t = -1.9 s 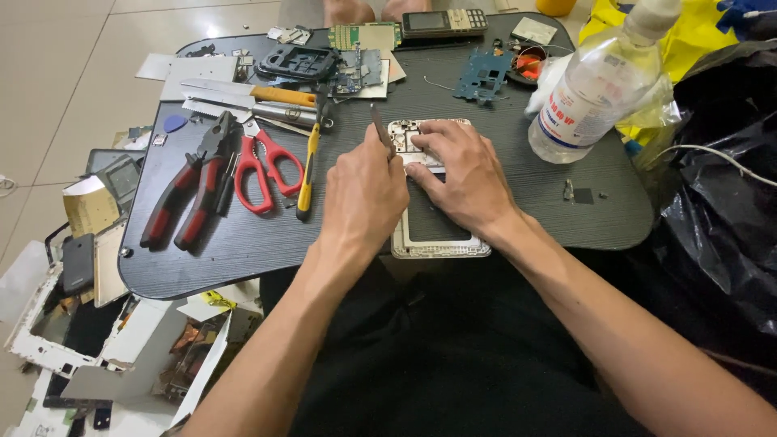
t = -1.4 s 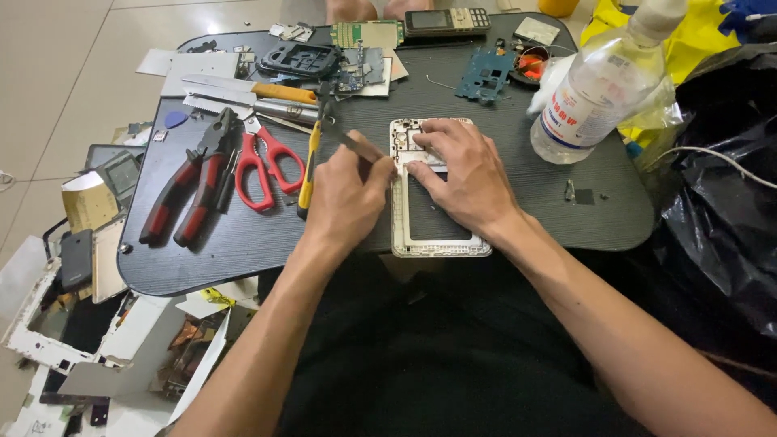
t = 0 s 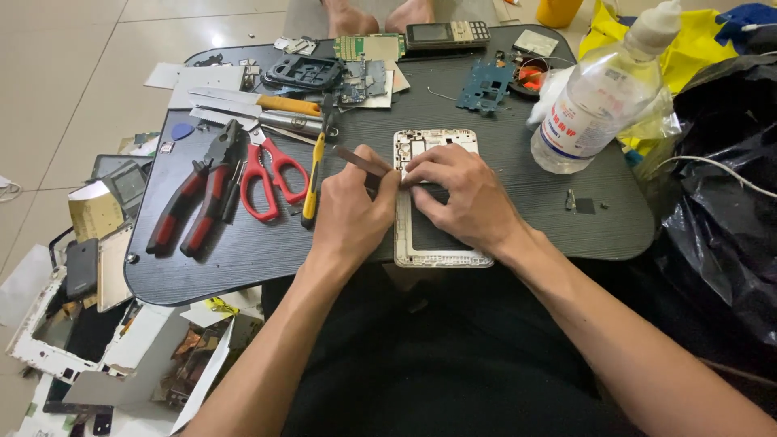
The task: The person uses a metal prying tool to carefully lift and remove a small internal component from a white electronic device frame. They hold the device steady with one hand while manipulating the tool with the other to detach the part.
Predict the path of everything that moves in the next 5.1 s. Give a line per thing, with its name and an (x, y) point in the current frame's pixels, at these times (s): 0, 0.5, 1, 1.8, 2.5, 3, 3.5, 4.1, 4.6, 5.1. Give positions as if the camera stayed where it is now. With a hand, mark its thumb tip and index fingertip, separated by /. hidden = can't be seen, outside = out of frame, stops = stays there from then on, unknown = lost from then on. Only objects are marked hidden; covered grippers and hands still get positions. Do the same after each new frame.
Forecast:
flat metal prying tool: (362, 163) (354, 162) (381, 174) (360, 164) (365, 169) (366, 168) (345, 162) (354, 164) (367, 166) (390, 138)
right hand: (413, 188)/(406, 187) (424, 177)/(414, 168) (410, 177)/(412, 152) (408, 177)/(412, 152) (408, 177)/(411, 150) (414, 175)/(413, 155) (414, 188)/(408, 190) (412, 179)/(411, 154) (390, 207)/(416, 150) (389, 208)/(416, 149)

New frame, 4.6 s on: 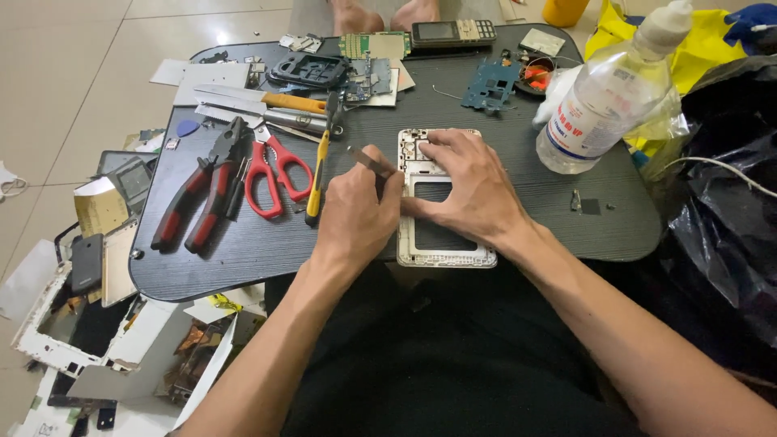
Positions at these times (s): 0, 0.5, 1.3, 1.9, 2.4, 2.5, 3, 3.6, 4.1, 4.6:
flat metal prying tool: (370, 163) (395, 134) (384, 141) (365, 163) (373, 158) (369, 166) (367, 160) (347, 158) (356, 162) (355, 165)
left hand: (396, 173)/(395, 176) (401, 163)/(396, 163) (399, 165)/(397, 167) (391, 175)/(391, 171) (393, 170)/(393, 170) (394, 177)/(394, 177) (393, 174)/(391, 174) (381, 168)/(379, 166) (386, 173)/(384, 172) (384, 177)/(384, 178)

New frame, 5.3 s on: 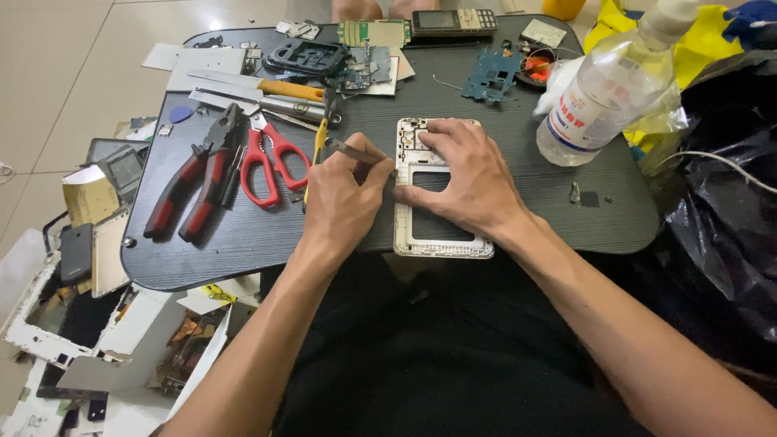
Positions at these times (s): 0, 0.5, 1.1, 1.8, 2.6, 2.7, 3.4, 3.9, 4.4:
flat metal prying tool: (358, 154) (346, 153) (362, 159) (374, 165) (358, 167) (348, 162) (360, 168) (383, 152) (381, 151)
left hand: (385, 163)/(385, 161) (380, 165)/(382, 164) (393, 169)/(393, 170) (399, 170)/(399, 172) (395, 175)/(393, 172) (388, 166)/(386, 164) (397, 175)/(393, 172) (401, 172)/(398, 167) (399, 165)/(397, 167)
right hand: (396, 193)/(421, 138) (394, 193)/(421, 137) (390, 206)/(420, 137) stops

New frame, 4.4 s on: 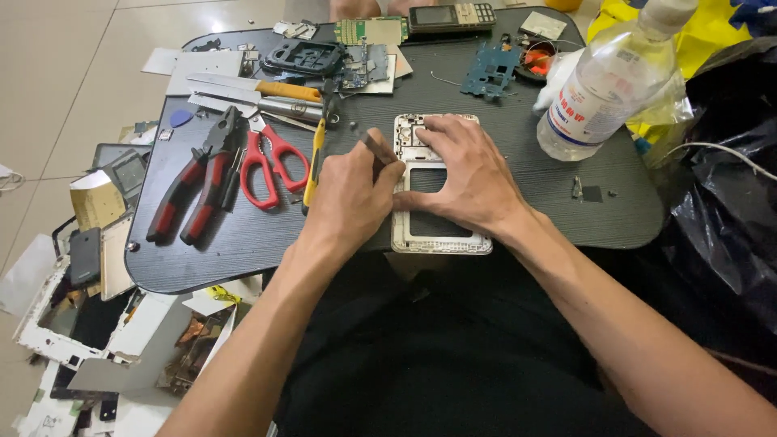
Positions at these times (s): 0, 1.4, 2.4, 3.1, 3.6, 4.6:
flat metal prying tool: (378, 149) (371, 175) (377, 134) (356, 184) (364, 164) (369, 183)
left hand: (396, 164)/(394, 166) (398, 176)/(395, 175) (403, 163)/(397, 159) (395, 181)/(389, 181) (396, 176)/(390, 173) (400, 179)/(396, 180)

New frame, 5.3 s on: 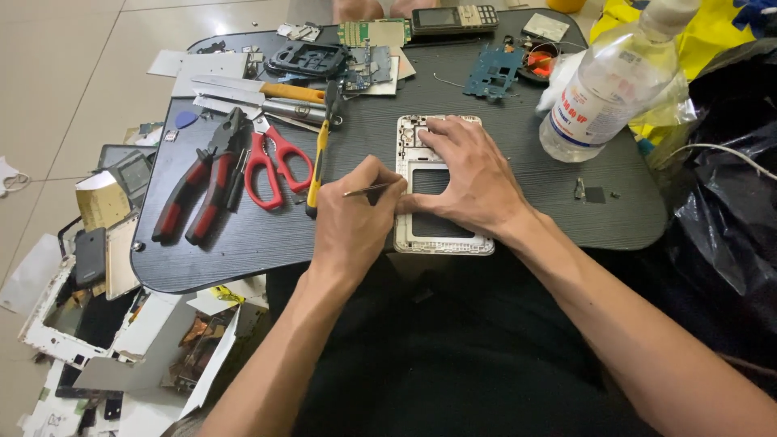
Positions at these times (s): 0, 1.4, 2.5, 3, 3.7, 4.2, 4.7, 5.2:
flat metal prying tool: (369, 188) (366, 132) (343, 157) (355, 171) (362, 176) (373, 160) (349, 171) (365, 178)
left hand: (402, 186)/(398, 181) (394, 164)/(387, 163) (387, 167)/(379, 162) (395, 178)/(389, 175) (396, 179)/(394, 178) (404, 173)/(396, 171) (386, 176)/(381, 177) (398, 181)/(394, 179)

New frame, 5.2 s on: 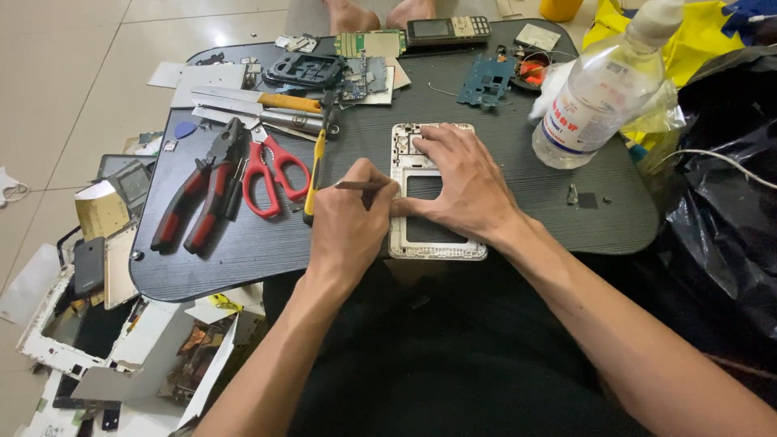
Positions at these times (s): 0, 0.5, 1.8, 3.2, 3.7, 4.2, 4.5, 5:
flat metal prying tool: (362, 186) (359, 186) (347, 181) (326, 167) (348, 184) (354, 190) (360, 192) (356, 199)
small silver internal component: hidden hidden (394, 196) (372, 208) hidden hidden hidden hidden
left hand: (394, 188)/(390, 186) (394, 191)/(388, 190) (389, 183)/(385, 183) (373, 175)/(372, 169) (378, 178)/(380, 169) (388, 183)/(378, 179) (391, 190)/(383, 182) (387, 190)/(379, 186)
right hand: (384, 209)/(415, 141) (382, 208)/(415, 142) (386, 207)/(414, 140) (414, 174)/(426, 180) stops

